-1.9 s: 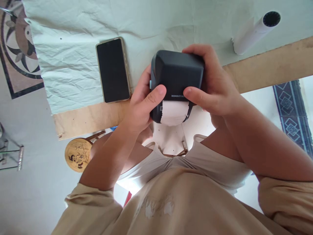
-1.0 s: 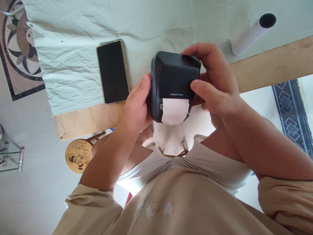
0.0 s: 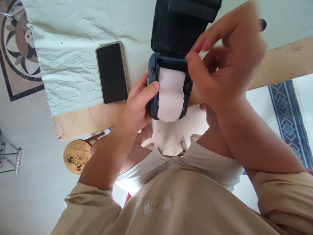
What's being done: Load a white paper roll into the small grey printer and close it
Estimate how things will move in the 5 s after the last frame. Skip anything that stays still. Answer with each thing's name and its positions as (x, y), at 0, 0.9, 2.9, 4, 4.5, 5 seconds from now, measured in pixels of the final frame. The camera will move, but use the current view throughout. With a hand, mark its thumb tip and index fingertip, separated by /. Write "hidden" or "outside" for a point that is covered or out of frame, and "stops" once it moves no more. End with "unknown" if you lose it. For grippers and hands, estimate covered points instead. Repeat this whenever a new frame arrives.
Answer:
small grey printer: (171, 77) (172, 76) (170, 79) (171, 79) (172, 79) (170, 87)
white paper roll with narrow core: (172, 84) hidden hidden (214, 56) stops
white paper roll with wide black core: (262, 26) hidden (183, 73) (173, 94) (173, 93) (169, 113)
left hand: (158, 79)/(166, 77) (156, 75)/(172, 80) (158, 78)/(170, 80) (172, 100)/(158, 60) (170, 101)/(154, 57) (158, 84)/(161, 75)

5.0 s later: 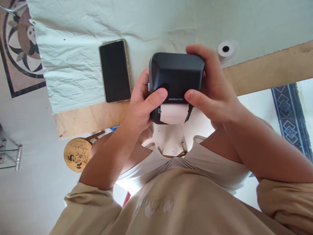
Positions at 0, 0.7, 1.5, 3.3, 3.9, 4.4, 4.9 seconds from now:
small grey printer: (175, 87) (174, 87) (174, 85) (179, 79) stops
white paper roll with narrow core: (225, 54) (225, 54) (225, 54) (225, 54) (220, 54) (242, 37) (190, 78)
white paper roll with wide black core: (174, 114) (175, 112) (173, 109) (285, 27) (259, 36) stops
left hand: (164, 83)/(167, 74) (166, 81)/(168, 74) (150, 76)/(160, 85) (163, 74)/(179, 76) (163, 74)/(178, 76) (162, 78)/(174, 74) (162, 73)/(175, 78)
right hand: (184, 99)/(187, 50) (181, 98)/(181, 56) (182, 99)/(186, 47) (256, 41)/(264, 19) (211, 64)/(216, 32) (233, 49)/(258, 2) (188, 92)/(191, 71)

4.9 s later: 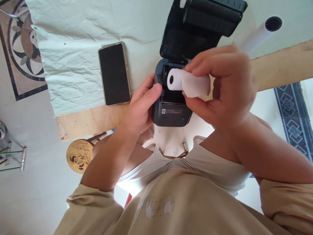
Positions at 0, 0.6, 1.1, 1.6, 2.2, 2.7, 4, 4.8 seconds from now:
small grey printer: (176, 82) (174, 81) (175, 80) (176, 79) (174, 87) (175, 89) (175, 88) (174, 78)
white paper roll with narrow core: (188, 82) (175, 94) (175, 94) (178, 96) (175, 111) (175, 114) (173, 114) (175, 87)
left hand: (160, 76)/(174, 81) (160, 83)/(171, 76) (174, 106)/(160, 60) (175, 106)/(163, 61) (175, 102)/(157, 59) (165, 90)/(163, 62) (152, 75)/(164, 80) (160, 77)/(172, 75)
right hand: (187, 95)/(189, 74) (183, 105)/(182, 108) (183, 103)/(185, 95) (218, 57)/outside (189, 98)/(191, 90) (184, 98)/(184, 55) (184, 105)/(184, 58) (234, 36)/(229, 43)

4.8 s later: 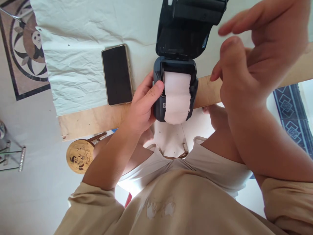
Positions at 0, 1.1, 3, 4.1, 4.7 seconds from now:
small grey printer: (176, 78) (178, 80) (177, 81) (179, 81) (177, 89)
white paper roll with narrow core: (177, 87) (249, 44) hidden hidden hidden
white paper roll with wide black core: hidden hidden (193, 82) (181, 95) (179, 110)
left hand: (162, 78)/(173, 76) (165, 79)/(176, 78) (165, 80)/(175, 76) (179, 102)/(166, 62) (174, 100)/(165, 67)
right hand: (233, 39)/(228, 46) (224, 57)/(228, 49) (189, 90)/(197, 60) unknown

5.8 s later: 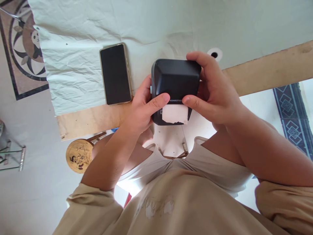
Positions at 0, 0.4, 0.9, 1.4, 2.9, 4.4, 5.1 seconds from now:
small grey printer: (175, 90) (175, 89) (175, 89) (175, 82) (176, 81) (175, 82) (173, 81)
white paper roll with narrow core: (213, 57) (213, 57) (213, 57) (213, 57) (213, 57) hidden (177, 92)
white paper roll with wide black core: (175, 114) (177, 110) (176, 112) (175, 91) (277, 21) (245, 37) (245, 37)
left hand: (170, 85)/(170, 81) (156, 76)/(171, 77) (150, 75)/(165, 82) (159, 79)/(169, 75) (159, 80)/(174, 82) (161, 79)/(173, 80) (162, 82)/(172, 80)
right hand: (183, 103)/(185, 59) (184, 101)/(187, 62) (184, 104)/(181, 68) (200, 75)/(216, 60) (249, 42)/(262, 14) unknown

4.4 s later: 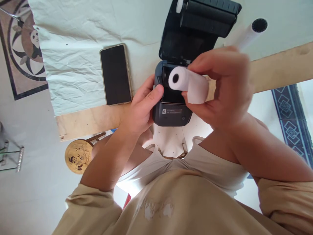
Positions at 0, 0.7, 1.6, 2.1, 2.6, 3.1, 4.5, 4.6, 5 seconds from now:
small grey printer: (176, 82) (174, 82) (176, 82) (178, 81) (174, 89) (175, 92) (174, 80) stops
white paper roll with narrow core: hidden (178, 93) (175, 95) (178, 95) (177, 111) (176, 117) (175, 88) (175, 88) (179, 89)
left hand: (163, 80)/(174, 81) (163, 82)/(173, 81) (176, 106)/(164, 64) (177, 108)/(159, 61) (174, 108)/(160, 62) (169, 90)/(167, 73) (158, 79)/(170, 80) (158, 79)/(170, 80) (162, 82)/(173, 72)

